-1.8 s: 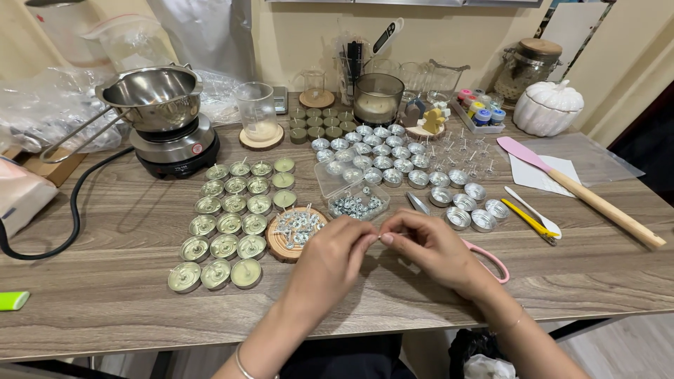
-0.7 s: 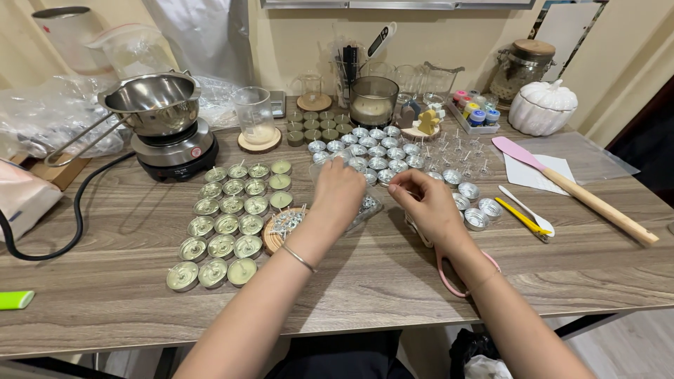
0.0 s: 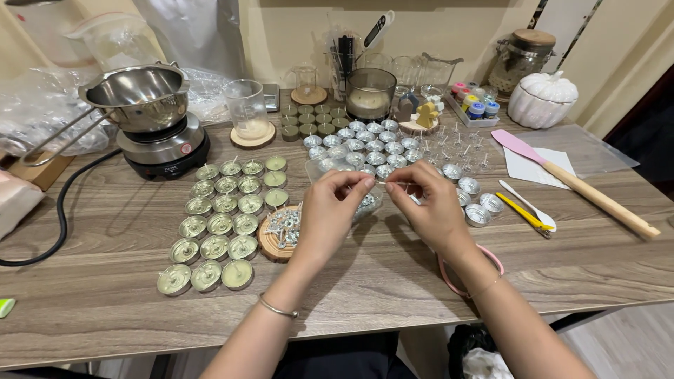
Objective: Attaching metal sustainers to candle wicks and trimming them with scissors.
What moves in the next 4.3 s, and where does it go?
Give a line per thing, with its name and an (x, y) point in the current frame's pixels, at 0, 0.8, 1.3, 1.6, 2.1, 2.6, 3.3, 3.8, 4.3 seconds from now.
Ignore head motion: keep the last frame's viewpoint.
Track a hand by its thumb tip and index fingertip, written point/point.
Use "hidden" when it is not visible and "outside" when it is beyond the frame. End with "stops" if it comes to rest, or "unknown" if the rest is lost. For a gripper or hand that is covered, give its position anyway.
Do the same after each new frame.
bundle of white wick string: hidden hidden hidden (423, 240) (418, 238) (415, 246) (409, 247) (389, 254) (404, 274)
left hand: (372, 182)/(369, 179) (377, 193)/(376, 188) (377, 194)/(377, 186) (382, 196)/(379, 186) (377, 193)/(377, 185) (376, 197)/(378, 188) (370, 193)/(373, 186) (371, 193)/(371, 184) (375, 198)/(376, 187)
right hand: (389, 187)/(391, 181) (385, 189)/(386, 185) (386, 189)/(383, 184) (390, 190)/(383, 191) (385, 193)/(382, 190) (382, 191)/(376, 193) (377, 195)/(381, 186) (381, 194)/(381, 185) (384, 192)/(380, 195)

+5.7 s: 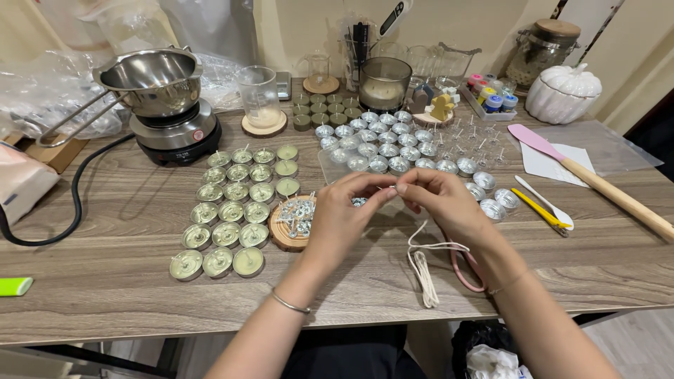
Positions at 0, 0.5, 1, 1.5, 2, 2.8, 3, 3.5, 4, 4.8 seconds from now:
pink-handled scissors: (454, 248) (454, 248) (454, 248) (454, 248) (454, 248) (454, 248) (454, 248) (454, 248) (454, 248) (473, 238)
bundle of white wick string: (424, 272) (424, 269) (421, 271) (414, 262) (409, 258) (409, 246) (411, 246) (419, 242) (416, 239) (411, 232)
small metal wick sustainer: (394, 187) (390, 185) (384, 176) (376, 171) (378, 169) (386, 170) (388, 174) (390, 175) (384, 172) (371, 159)
left hand: (396, 195)/(396, 184) (384, 189)/(382, 184) (379, 177)/(378, 176) (371, 173)/(370, 172) (375, 172)/(367, 168) (381, 176)/(381, 167) (380, 182)/(382, 173) (383, 184)/(385, 171) (379, 180)/(379, 174) (367, 165)/(369, 160)
right hand: (402, 192)/(399, 197) (393, 195)/(389, 176) (391, 183)/(384, 169) (382, 178)/(378, 166) (383, 177)/(380, 164) (396, 180)/(391, 175) (397, 179)/(390, 182) (398, 182)/(391, 184) (421, 179)/(430, 165) (473, 258)/(455, 257)

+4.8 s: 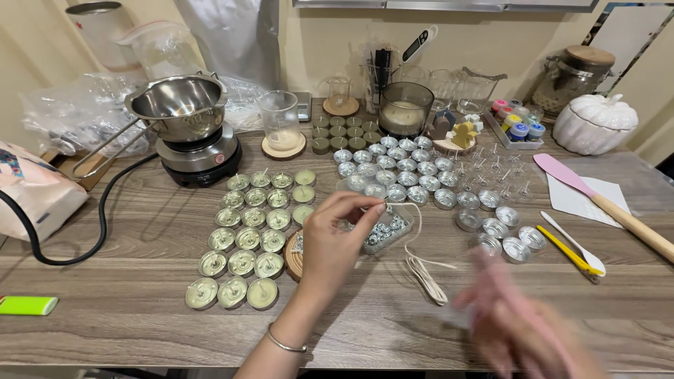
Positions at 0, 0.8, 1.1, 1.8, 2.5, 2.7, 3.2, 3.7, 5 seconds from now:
pink-handled scissors: (493, 286) (418, 269) (421, 269) (499, 270) (505, 267) (513, 284) (483, 278) stops
bundle of white wick string: (425, 275) (408, 259) (405, 262) (420, 265) (420, 265) (420, 265) (433, 274) (421, 267) (442, 248)
small metal wick sustainer: (384, 204) (396, 219) (399, 222) hidden hidden (301, 245) hidden hidden hidden
left hand: (380, 211)/(382, 204) (392, 224)/(391, 219) (396, 228)/(397, 221) (294, 249)/(286, 242) (284, 256)/(287, 249) (295, 259)/(294, 244) (441, 219)/(438, 218) (446, 196)/(444, 192) (373, 213)/(375, 216)
right hand: (493, 311)/(473, 305) (409, 290)/(404, 292) (412, 290)/(412, 300) (484, 293)/(489, 265) (505, 297)/(521, 276) (516, 318)/(539, 288) (489, 308)/(511, 289) (447, 217)/(439, 199) (420, 198)/(421, 200)

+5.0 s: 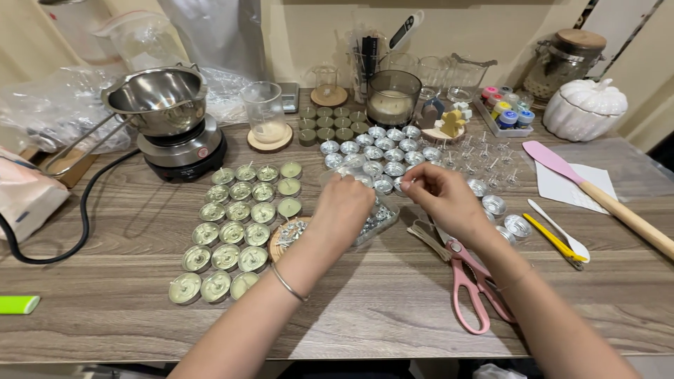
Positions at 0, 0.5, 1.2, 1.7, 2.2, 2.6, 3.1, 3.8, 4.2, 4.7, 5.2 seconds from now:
pink-handled scissors: (460, 259) (460, 259) (460, 259) (460, 259) (460, 259) (460, 259) (460, 259) (460, 259) (460, 259) (460, 257) (491, 248)
bundle of white wick string: (427, 238) (429, 235) (434, 242) (424, 236) (425, 238) (418, 251) (417, 252) (421, 252) (421, 251) (409, 250) (405, 249)
small metal wick sustainer: hidden (383, 179) (391, 189) (389, 195) (389, 195) (384, 192) (386, 195) (388, 197) (388, 197) (383, 192) (376, 187)
left hand: (357, 203)/(359, 206) (383, 186)/(381, 184) (387, 197)/(389, 189) (387, 202)/(390, 193) (384, 201)/(386, 193) (379, 199)/(381, 191) (381, 202)/(383, 193) (382, 205)/(384, 196) (382, 206)/(382, 197) (376, 200)/(379, 192) (373, 197)/(374, 190)
right hand: (403, 187)/(405, 189) (401, 185)/(401, 179) (398, 193)/(398, 187) (396, 199)/(396, 195) (394, 199)/(391, 198) (393, 199)/(388, 193) (394, 200)/(390, 196) (392, 203)/(390, 193) (394, 201)/(393, 195) (466, 299)/(492, 274) (518, 268)/(519, 238)

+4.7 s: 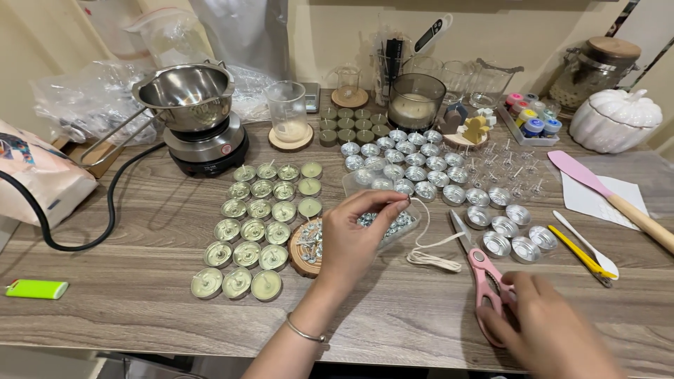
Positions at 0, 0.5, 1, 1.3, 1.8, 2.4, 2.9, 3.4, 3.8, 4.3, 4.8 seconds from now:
pink-handled scissors: (482, 266) (517, 259) (449, 278) (439, 278) (428, 260) (429, 257) (447, 270) (493, 272) (520, 265) (480, 275) (497, 293)
bundle of white wick string: (432, 257) (428, 256) (421, 255) (424, 257) (417, 256) (418, 258) (422, 257) stops
small metal wick sustainer: (409, 197) (402, 192) (405, 195) (399, 193) (407, 204) (410, 211) (376, 214) hidden hidden hidden hidden
left hand: (401, 204)/(404, 197) (398, 202)/(400, 194) (400, 203)/(401, 197) (396, 201)/(397, 194) (404, 209)/(404, 204) (408, 213)/(409, 209) (376, 224)/(374, 218) (309, 269)/(306, 261) (322, 260)/(314, 233) (385, 225)/(386, 218) (396, 198)/(403, 198)
right hand: (486, 309)/(514, 286) (546, 280)/(545, 249) (446, 307)/(435, 303) (433, 309)/(426, 302) (420, 282)/(415, 285) (421, 277)/(419, 281) (498, 260)/(422, 281) (532, 275)/(462, 274) (513, 289)/(490, 266) (478, 294)/(505, 267) (436, 223)/(437, 212)

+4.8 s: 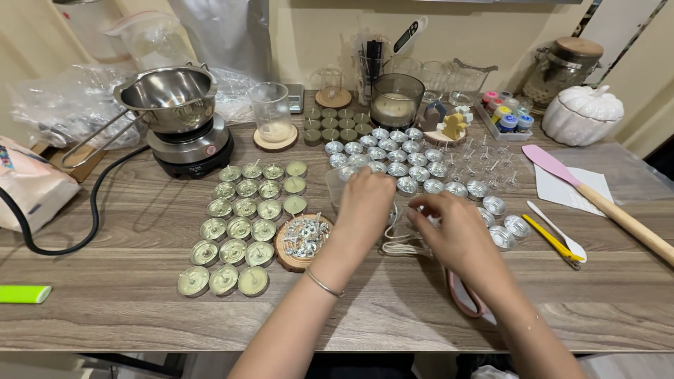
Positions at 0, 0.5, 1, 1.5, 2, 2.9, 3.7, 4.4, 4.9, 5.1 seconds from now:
bundle of white wick string: (402, 244) (405, 243) (414, 240) (415, 241) (415, 240) (415, 231) (417, 234) (417, 239) (408, 243) (399, 247)
left hand: (376, 193)/(383, 193) (397, 179)/(396, 179) (367, 198)/(369, 200) (367, 203)/(372, 202) (375, 196)/(373, 199) (404, 199)/(400, 185) (407, 198)/(404, 177) (411, 203)/(409, 186) stops
right hand: (412, 214)/(413, 205) (407, 188)/(401, 190) (418, 194)/(412, 196) (420, 197)/(412, 197) (417, 199)/(411, 200) (413, 199)/(414, 188) (414, 194)/(413, 189) (415, 198)/(413, 192) (417, 198)/(415, 199) (416, 199)/(415, 203)

